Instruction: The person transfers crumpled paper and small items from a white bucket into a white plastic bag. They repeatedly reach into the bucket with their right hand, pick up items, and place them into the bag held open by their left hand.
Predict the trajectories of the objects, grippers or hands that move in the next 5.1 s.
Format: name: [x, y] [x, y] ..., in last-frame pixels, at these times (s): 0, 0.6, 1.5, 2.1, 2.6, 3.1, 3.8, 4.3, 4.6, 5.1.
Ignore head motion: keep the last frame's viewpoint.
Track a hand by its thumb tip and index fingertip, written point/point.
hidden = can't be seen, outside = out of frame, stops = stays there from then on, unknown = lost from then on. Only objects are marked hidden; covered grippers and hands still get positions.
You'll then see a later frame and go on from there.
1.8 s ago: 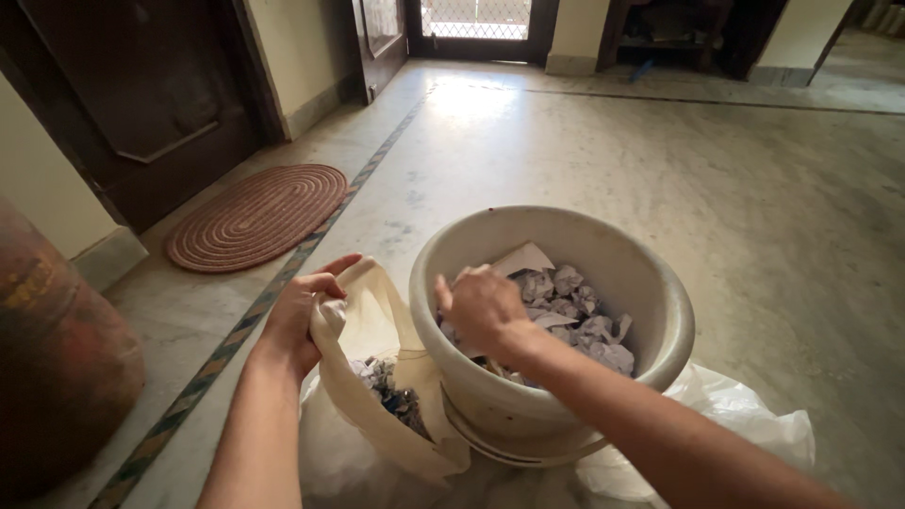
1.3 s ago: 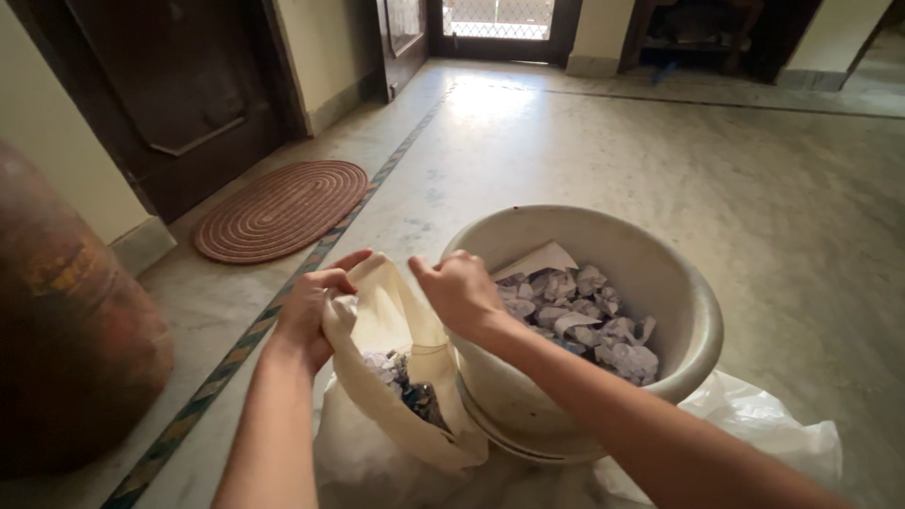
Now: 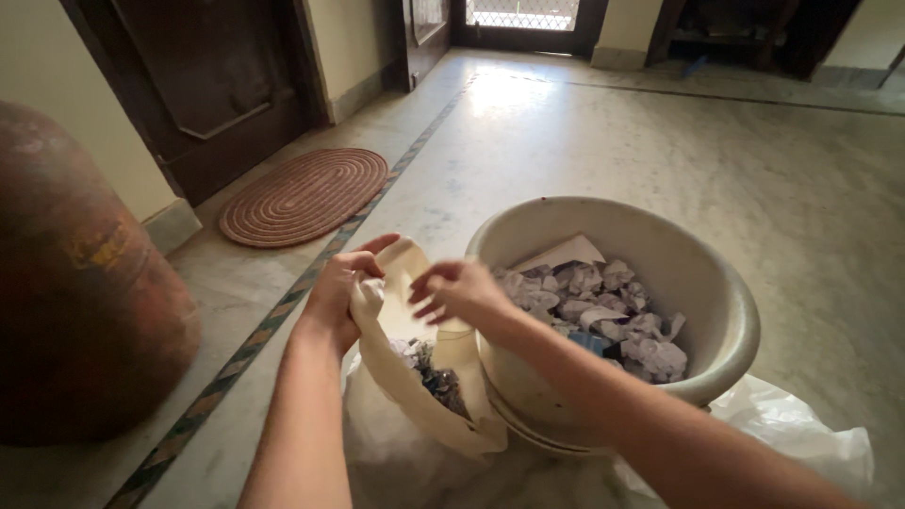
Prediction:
white plastic bag: [416, 370] [425, 367] stops
handful of crumpled paper: hidden hidden hidden hidden hidden [609, 278] [599, 264] [569, 300] [556, 309] [548, 324]
left hand: [379, 269]/[404, 235] [399, 271]/[421, 239] [418, 274]/[439, 244] [412, 271]/[433, 241] [411, 270]/[431, 241] [410, 270]/[430, 240] stops
right hand: [432, 281]/[415, 289] [567, 323]/[602, 264] [585, 378]/[593, 332] [629, 372]/[635, 359] [619, 353]/[634, 334] [597, 295]/[618, 271] [595, 278]/[605, 258] [579, 286]/[580, 298] [562, 318]/[570, 294] [543, 330]/[560, 302]

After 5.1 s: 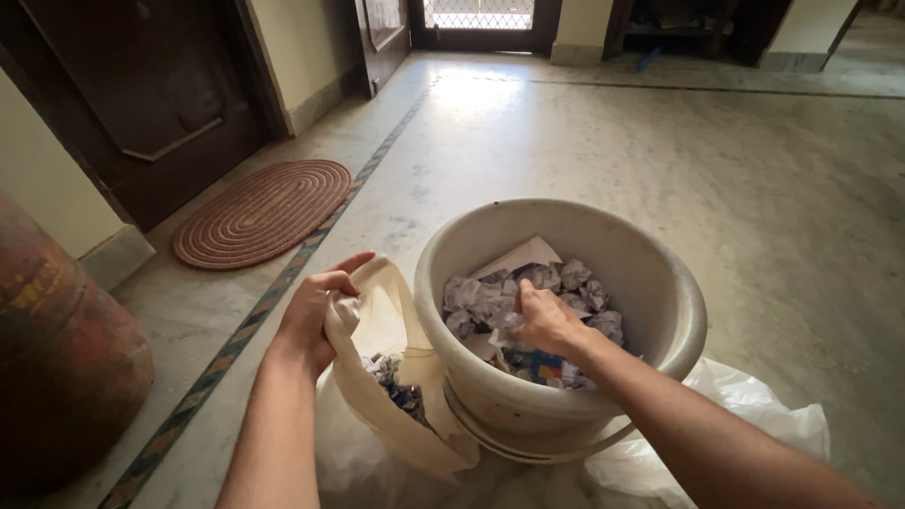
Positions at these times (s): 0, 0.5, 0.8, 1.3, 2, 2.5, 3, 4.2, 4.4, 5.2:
handful of crumpled paper: [512, 328] [543, 293] [534, 276] [468, 235] [369, 338] [371, 332] hidden hidden hidden hidden
left hand: [353, 290]/[378, 255] [351, 289]/[373, 255] [352, 288]/[375, 253] [353, 285]/[377, 248] [334, 289]/[359, 254] [339, 288]/[365, 248] [345, 292]/[370, 252] [378, 286]/[401, 250] [380, 291]/[402, 257] [384, 297]/[408, 262]
right hand: [507, 335]/[523, 304] [540, 291]/[540, 293] [526, 268]/[520, 261] [472, 201]/[451, 214] [355, 315]/[353, 332] [366, 303]/[363, 313] [348, 394]/[357, 385] [526, 309]/[560, 260] [538, 321]/[579, 269] [563, 349]/[592, 295]

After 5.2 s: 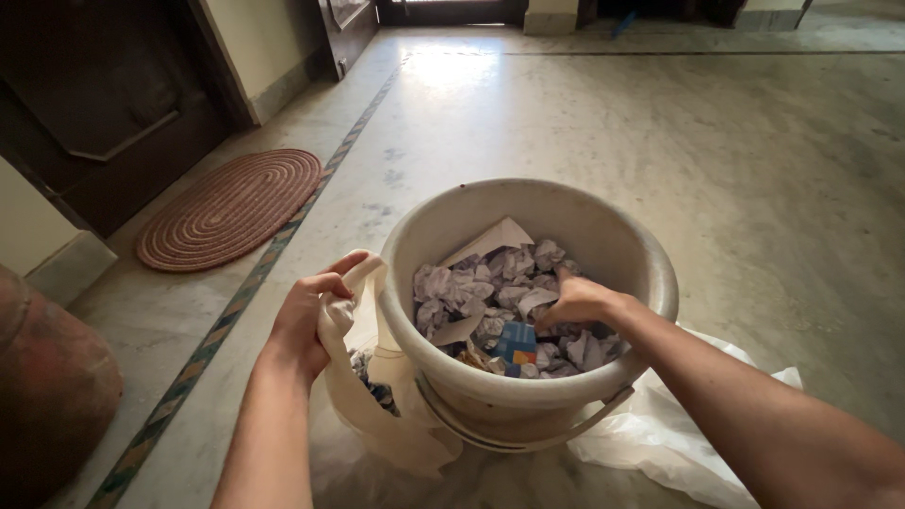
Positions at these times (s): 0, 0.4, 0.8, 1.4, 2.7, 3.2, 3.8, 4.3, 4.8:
white plastic bag: [373, 379] [373, 382] [372, 381] [369, 382] [362, 382] [364, 380] [357, 380] stops
handful of crumpled paper: hidden hidden hidden hidden [568, 282] [548, 267] [548, 258] [537, 244] [531, 246]
left hand: [347, 292]/[372, 254] [347, 293]/[372, 255] [347, 292]/[370, 256] [337, 292]/[363, 256] [328, 287]/[353, 251] [327, 287]/[352, 250] [314, 288]/[339, 249] [309, 287]/[335, 248] [303, 290]/[328, 249]
right hand: [540, 331]/[568, 274] [578, 326]/[582, 298] [576, 339]/[584, 330] [580, 314]/[585, 303] [555, 276]/[585, 268] [546, 237]/[542, 263] [546, 248]/[540, 255] [547, 244]/[533, 236] [514, 255]/[527, 257]

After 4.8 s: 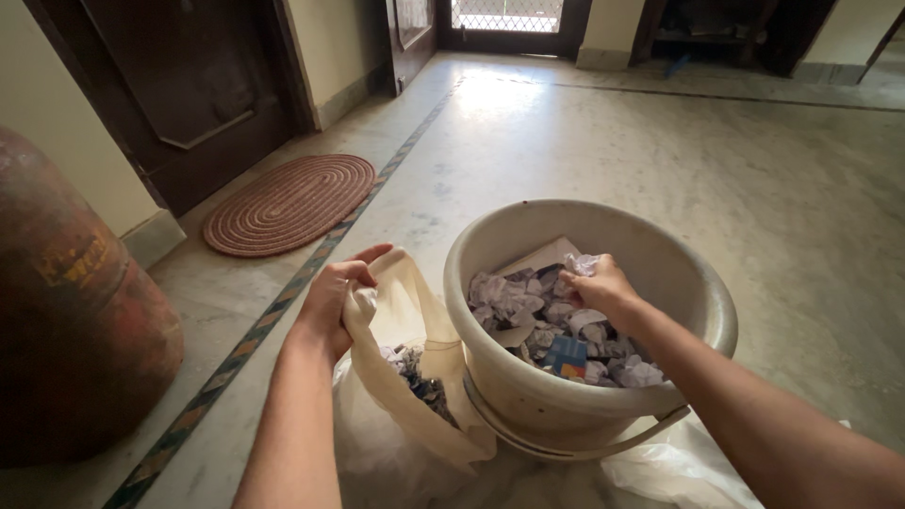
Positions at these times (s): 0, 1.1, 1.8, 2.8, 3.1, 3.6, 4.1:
handful of crumpled paper: [580, 266] [494, 238] [388, 310] hidden hidden hidden hidden
left hand: [372, 282]/[394, 247] [365, 281]/[388, 246] [354, 279]/[379, 245] [355, 280]/[379, 243] [350, 279]/[375, 243] [362, 282]/[385, 246] [389, 283]/[411, 249]
right hand: [562, 273]/[575, 277] [471, 239]/[475, 246] [379, 313]/[378, 315] [366, 406]/[363, 395] [375, 326]/[377, 336] [512, 236]/[495, 254] [526, 336]/[536, 297]

